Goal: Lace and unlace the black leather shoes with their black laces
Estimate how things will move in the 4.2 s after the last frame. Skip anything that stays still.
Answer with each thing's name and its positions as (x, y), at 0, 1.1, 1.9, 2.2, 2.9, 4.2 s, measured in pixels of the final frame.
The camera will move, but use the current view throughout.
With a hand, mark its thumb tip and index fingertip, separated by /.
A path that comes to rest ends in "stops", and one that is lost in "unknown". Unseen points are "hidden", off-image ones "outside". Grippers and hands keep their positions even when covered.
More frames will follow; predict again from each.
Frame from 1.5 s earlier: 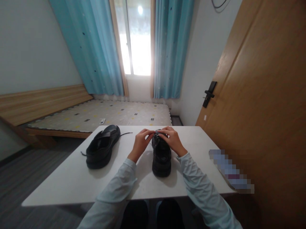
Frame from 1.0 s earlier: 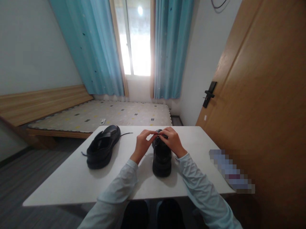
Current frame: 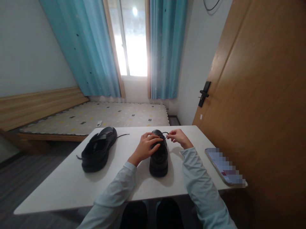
left hand: (160, 145)/(163, 140) (159, 144)/(163, 140) (156, 135)/(157, 138) (159, 137)/(158, 139) (158, 139)/(160, 138) (142, 124)/(143, 127)

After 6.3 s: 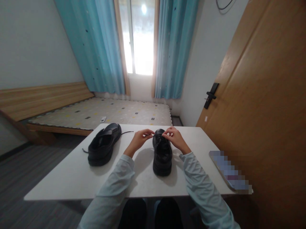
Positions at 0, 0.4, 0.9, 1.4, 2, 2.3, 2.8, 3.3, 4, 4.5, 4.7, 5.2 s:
black shoelace: (160, 137) (160, 138) (159, 139) (158, 139) (158, 140) (158, 139) (161, 135) (164, 135) (165, 137) stops
left hand: (154, 136)/(154, 135) (156, 138)/(155, 138) (156, 140)/(157, 139) (156, 140)/(156, 140) (156, 139)/(156, 140) (156, 137)/(154, 138) (155, 135)/(154, 134) (158, 139)/(157, 136) (161, 142)/(160, 135) (163, 143)/(165, 141) stops
right hand: (163, 134)/(163, 136) (162, 134)/(161, 138) (162, 135)/(160, 139) (162, 137)/(159, 140) (160, 138)/(159, 141) (161, 136)/(161, 140) (171, 128)/(169, 132) (183, 120)/(181, 124) (174, 129)/(175, 131) (170, 139)/(172, 138) (170, 140)/(171, 140) (169, 141)/(169, 141)

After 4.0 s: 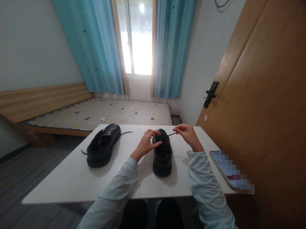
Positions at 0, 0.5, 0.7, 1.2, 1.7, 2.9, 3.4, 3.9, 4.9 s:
left hand: (161, 142)/(160, 135) (163, 143)/(165, 141) (163, 143)/(165, 142) (163, 143)/(165, 141) (164, 144)/(164, 141) (159, 135)/(162, 138) (159, 135)/(159, 139) (160, 143)/(160, 146) (157, 135)/(156, 135)
right hand: (173, 129)/(174, 131) (170, 139)/(171, 138) (170, 140)/(171, 139) (169, 141)/(169, 141) (167, 141)/(167, 140) (166, 146)/(166, 136) (166, 146)/(168, 138) (166, 145)/(169, 139) (163, 134)/(165, 135)

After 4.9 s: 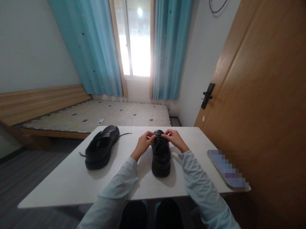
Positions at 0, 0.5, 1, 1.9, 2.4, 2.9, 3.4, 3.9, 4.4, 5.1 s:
right hand: (161, 135)/(164, 136) (161, 135)/(163, 137) (164, 134)/(166, 136) (165, 138)/(168, 140) (165, 137)/(167, 136) (164, 138)/(164, 138) (163, 137)/(166, 139) (166, 138)/(169, 139) (168, 141)/(166, 140) (166, 138)/(165, 141)

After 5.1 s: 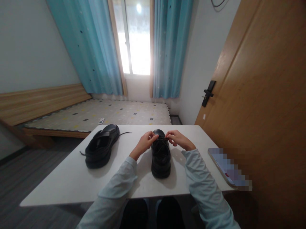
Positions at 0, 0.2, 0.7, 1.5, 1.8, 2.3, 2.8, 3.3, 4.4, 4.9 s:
left hand: (158, 136)/(155, 139) (159, 136)/(155, 139) (156, 133)/(153, 137) (151, 133)/(149, 136) (151, 135)/(149, 137) (152, 135)/(149, 138) (155, 134)/(154, 133) (159, 138)/(157, 138) (152, 141)/(150, 144) (151, 143)/(150, 146)
right hand: (166, 137)/(166, 139) (163, 133)/(166, 139) (162, 135)/(167, 137) (166, 135)/(171, 136) (167, 137)/(172, 137) (167, 139)/(170, 139) (165, 135)/(164, 136) (161, 139)/(164, 139) (168, 142)/(171, 143) (168, 144)/(170, 144)

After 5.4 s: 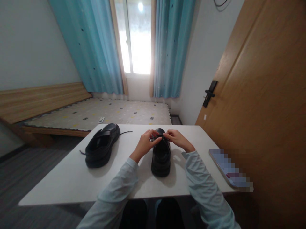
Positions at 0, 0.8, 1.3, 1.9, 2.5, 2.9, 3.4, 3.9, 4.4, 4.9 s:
left hand: (161, 138)/(158, 136) (157, 137)/(156, 138) (153, 137)/(152, 139) (152, 139)/(149, 141) (153, 140)/(149, 141) (153, 137)/(150, 140) (162, 141)/(161, 140) (162, 148)/(165, 146) (164, 147)/(164, 149) (164, 145)/(163, 145)
right hand: (163, 134)/(167, 139) (165, 138)/(169, 140) (169, 138)/(170, 141) (168, 140)/(171, 143) (169, 142)/(171, 143) (168, 138)/(171, 138) (166, 139)/(162, 136) (164, 140)/(161, 141) (165, 139)/(161, 140) (166, 137)/(161, 139)

